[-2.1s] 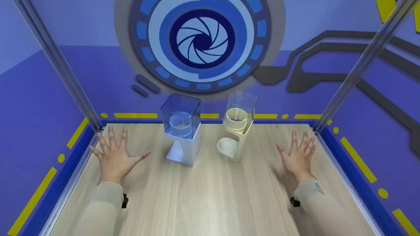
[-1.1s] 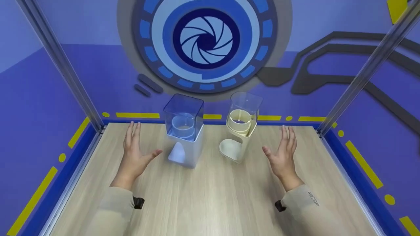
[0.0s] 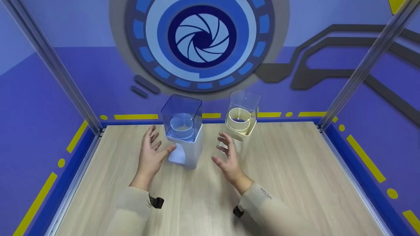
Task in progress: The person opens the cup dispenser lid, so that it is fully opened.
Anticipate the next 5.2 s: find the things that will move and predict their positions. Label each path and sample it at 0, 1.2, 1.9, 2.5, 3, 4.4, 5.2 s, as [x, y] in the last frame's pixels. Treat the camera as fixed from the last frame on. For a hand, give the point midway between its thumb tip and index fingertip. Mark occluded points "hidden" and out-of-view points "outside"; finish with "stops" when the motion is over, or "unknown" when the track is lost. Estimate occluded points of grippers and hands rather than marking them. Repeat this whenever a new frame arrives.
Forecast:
light blue cup dispenser body: [184, 142] [185, 143] [186, 148] [186, 150] [187, 151] [188, 155] [193, 158]
translucent blue dispenser lid: [182, 116] [182, 116] [184, 121] [184, 122] [185, 123] [187, 129] [191, 132]
left hand: [167, 137] [174, 133] [169, 124] [173, 115] [173, 118] [164, 119] [176, 127]
right hand: [218, 145] [195, 119] [197, 121] [199, 121] [200, 123] [196, 135] [204, 135]

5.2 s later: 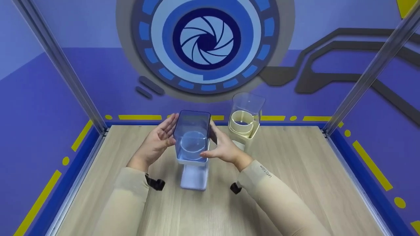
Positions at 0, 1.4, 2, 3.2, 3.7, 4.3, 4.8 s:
light blue cup dispenser body: [194, 159] [194, 161] [194, 160] [197, 159] [196, 164] stops
translucent blue dispenser lid: [193, 134] [192, 135] [191, 134] [194, 135] [193, 141] stops
left hand: [179, 128] [179, 135] [179, 134] [188, 151] [193, 158] stops
right hand: [206, 137] [203, 142] [200, 144] [210, 138] [210, 142] [208, 146] [209, 141]

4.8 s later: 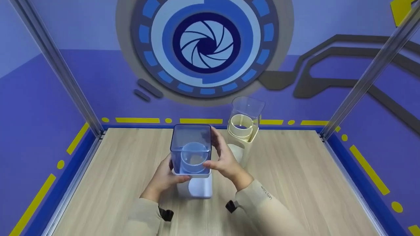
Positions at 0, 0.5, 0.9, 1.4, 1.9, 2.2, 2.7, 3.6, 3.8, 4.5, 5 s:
translucent blue dispenser lid: [192, 148] [191, 148] [191, 147] [192, 148] [192, 148] [192, 148] [193, 148] [192, 147] [191, 147] [194, 142] [199, 128]
right hand: [209, 145] [199, 141] [199, 140] [202, 142] [201, 145] [201, 145] [202, 146] [207, 140] [206, 139] [209, 132] [217, 122]

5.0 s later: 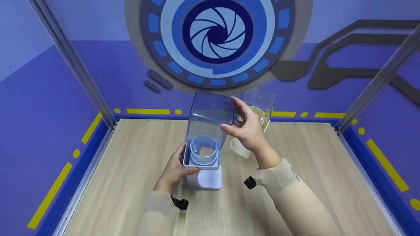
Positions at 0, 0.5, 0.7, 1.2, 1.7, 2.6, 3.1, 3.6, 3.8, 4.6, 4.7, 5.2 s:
translucent blue dispenser lid: [209, 119] [215, 106] [214, 106] [209, 112] [205, 117] [204, 127] [203, 131] stops
left hand: [198, 156] [197, 156] [198, 156] [198, 155] [197, 156] [197, 157] [198, 156] [197, 156] [198, 157] [193, 151] [192, 148] [203, 145]
right hand: [227, 114] [230, 109] [228, 110] [221, 115] [217, 118] [216, 132] stops

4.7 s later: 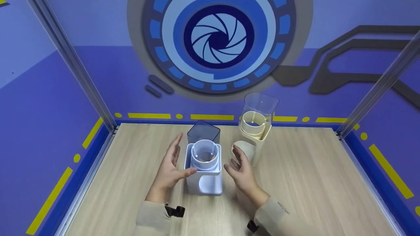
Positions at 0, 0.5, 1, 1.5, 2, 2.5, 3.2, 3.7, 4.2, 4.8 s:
cream cup dispenser with clear lid: [255, 128] [255, 128] [255, 128] [255, 128] [255, 128] [255, 128] [256, 129] [262, 132] [264, 134] [263, 136]
left hand: [193, 153] [204, 151] [231, 162] [255, 167] [253, 149] [248, 132] [247, 124] [250, 129] [256, 133] [258, 135]
right hand: [232, 157] [246, 159] [272, 151] [281, 139] [283, 121] [278, 106] [271, 108] [281, 110] [285, 108] [281, 108]

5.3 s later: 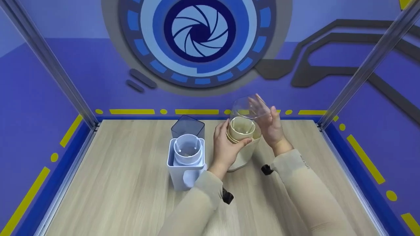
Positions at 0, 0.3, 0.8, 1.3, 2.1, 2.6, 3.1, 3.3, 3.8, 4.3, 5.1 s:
cream cup dispenser with clear lid: [244, 132] [244, 133] [247, 135] [248, 136] [248, 138] [249, 139] [251, 143] [253, 144] [254, 144] [256, 146] [256, 152]
left hand: [242, 131] [241, 132] [241, 131] [239, 131] [239, 136] [241, 137] [240, 128] [244, 127] [243, 131] [244, 136] [248, 152]
right hand: [263, 103] [262, 109] [263, 110] [271, 112] [263, 127] [261, 129] [263, 137] [266, 133] [271, 131] [265, 136] [264, 139]

